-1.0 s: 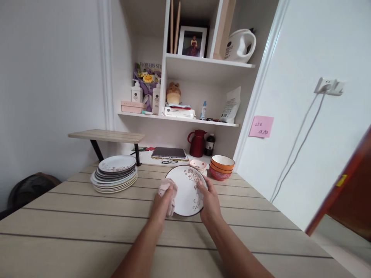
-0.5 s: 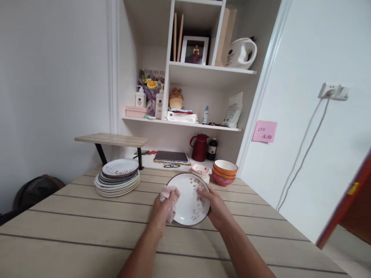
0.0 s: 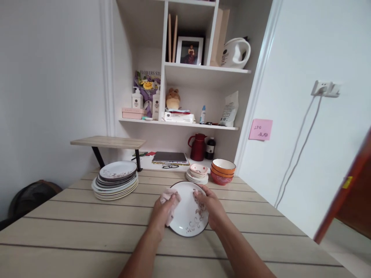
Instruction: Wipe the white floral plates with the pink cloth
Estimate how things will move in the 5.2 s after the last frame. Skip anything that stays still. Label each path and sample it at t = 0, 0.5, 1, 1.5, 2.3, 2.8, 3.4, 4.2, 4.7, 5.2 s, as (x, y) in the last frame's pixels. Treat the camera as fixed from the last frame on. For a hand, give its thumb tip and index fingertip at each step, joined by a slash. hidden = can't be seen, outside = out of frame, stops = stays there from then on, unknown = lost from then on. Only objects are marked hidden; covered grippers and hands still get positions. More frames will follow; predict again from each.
white floral plate: (187, 208) (183, 195) (187, 207) (188, 196) (188, 204) (187, 201) (187, 193) (190, 210) (186, 204) (186, 196)
right hand: (194, 192)/(194, 186) (195, 188)/(197, 182) (193, 195)/(190, 192) (198, 187)/(200, 180) (196, 191)/(192, 186) (196, 188)/(197, 182) (198, 185)/(201, 180) (196, 195)/(192, 185) (195, 189)/(196, 183) (196, 188)/(199, 181)

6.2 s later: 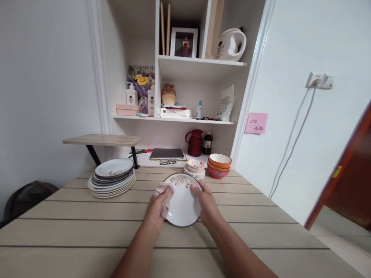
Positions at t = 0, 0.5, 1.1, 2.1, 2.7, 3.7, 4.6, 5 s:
white floral plate: (182, 200) (181, 194) (185, 207) (183, 191) (184, 200) (185, 190) (187, 203) (183, 195)
right hand: (190, 184)/(192, 179) (191, 184)/(193, 178) (190, 189)/(187, 181) (193, 184)/(196, 177) (190, 190)/(187, 183) (196, 181)/(198, 175) (191, 191)/(189, 188) (192, 184)/(193, 177)

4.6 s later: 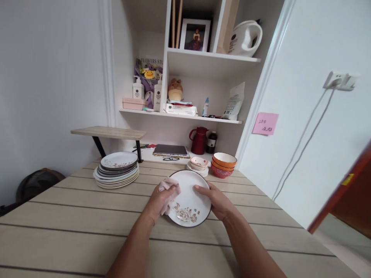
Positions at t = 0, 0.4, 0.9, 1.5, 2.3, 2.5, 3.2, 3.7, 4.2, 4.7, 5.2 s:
white floral plate: (189, 198) (186, 191) (185, 181) (194, 200) (189, 181) (193, 186) (189, 192) (187, 182) (190, 199) (183, 188) (195, 186)
pink cloth: (169, 191) (167, 190) (171, 191) (174, 197) (174, 193) (175, 194) (169, 189) (172, 191) (168, 193) (164, 188) (161, 184)
left hand: (177, 187)/(177, 183) (174, 184)/(175, 181) (176, 184)/(177, 181) (184, 193)/(183, 193) (179, 185)/(178, 182) (183, 188)/(182, 187) (177, 183)/(176, 183) (177, 185)/(177, 182) (178, 191)/(178, 193) (171, 185)/(171, 186) (166, 181)/(163, 182)
right hand: (194, 187)/(192, 184) (195, 180)/(197, 174) (196, 178)/(194, 175) (199, 184)/(197, 176) (200, 176)/(199, 172) (203, 176)/(197, 175) (198, 179)/(197, 173) (198, 178)/(196, 174) (198, 187)/(193, 180) (192, 183)/(193, 178) (204, 186)/(204, 183)

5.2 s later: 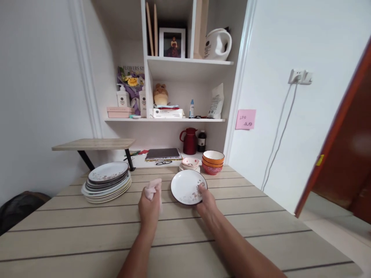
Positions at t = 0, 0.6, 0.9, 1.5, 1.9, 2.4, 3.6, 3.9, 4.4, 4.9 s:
white floral plate: (189, 187) (172, 201) (175, 198) (169, 203) (174, 196) (170, 200) (175, 192) (167, 202) (176, 192) (171, 200)
pink cloth: (154, 191) (176, 199) (180, 199) (178, 197) (176, 194) (182, 200) (184, 199) (180, 198) (177, 200) (180, 200)
left hand: (159, 187)/(156, 188) (178, 204)/(168, 180) (173, 196)/(175, 186) (176, 205)/(184, 190) (171, 202)/(177, 198) (182, 206)/(192, 193) (179, 206)/(185, 199) (178, 199)/(184, 193) (173, 202)/(175, 199) (175, 201)/(182, 190)
right hand: (197, 186)/(197, 183) (180, 193)/(174, 190) (182, 191)/(176, 187) (181, 186)/(173, 190) (188, 185)/(177, 185) (183, 185)/(176, 192) (187, 184)/(178, 187) (181, 185)/(173, 187) (190, 182)/(181, 182) (183, 185)/(176, 186)

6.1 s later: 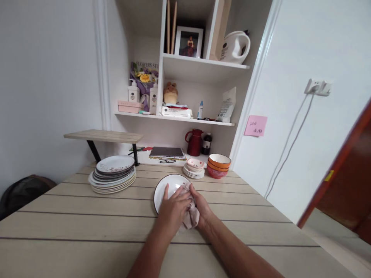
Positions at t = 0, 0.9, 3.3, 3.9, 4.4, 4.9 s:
white floral plate: (174, 197) (187, 189) (179, 196) (186, 191) (170, 204) (184, 193)
pink cloth: (189, 208) (177, 198) (180, 198) (180, 199) (183, 198) (182, 204)
left hand: (186, 205)/(195, 203) (173, 197)/(177, 191) (173, 195)/(179, 186) (176, 201)/(179, 193) (177, 199)/(187, 188) (179, 204)/(185, 197)
right hand: (188, 185)/(179, 191) (197, 181)/(190, 179) (191, 183)/(186, 183) (199, 183)/(192, 182) (185, 184)/(174, 188) (197, 182)/(187, 181)

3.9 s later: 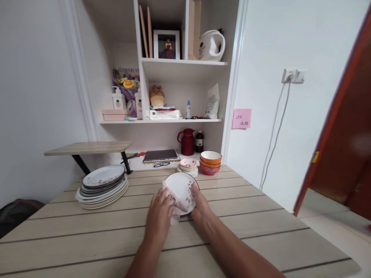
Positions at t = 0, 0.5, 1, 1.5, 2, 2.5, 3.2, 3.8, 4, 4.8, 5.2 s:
white floral plate: (180, 194) (164, 210) (177, 196) (166, 205) (178, 197) (170, 200) (173, 199) (161, 210) (167, 206) stops
pink cloth: (174, 203) (176, 201) (176, 208) (182, 208) (172, 205) (184, 210) (174, 201) (174, 199) (162, 197) (175, 202) (169, 200)
left hand: (170, 206)/(173, 196) (170, 204)/(180, 191) (173, 208)/(179, 200) (177, 208)/(187, 194) (166, 205)/(168, 189) (176, 209)/(185, 189) (168, 202)/(163, 181) (169, 200)/(175, 191) (157, 198)/(160, 190) (168, 202)/(174, 193) (163, 202)/(166, 190)
right hand: (192, 183)/(186, 183) (176, 188)/(167, 193) (189, 183)/(180, 183) (180, 186)/(172, 193) (185, 186)/(179, 184) (182, 186)/(178, 192) (182, 185)/(174, 186) (175, 188)/(169, 191) stops

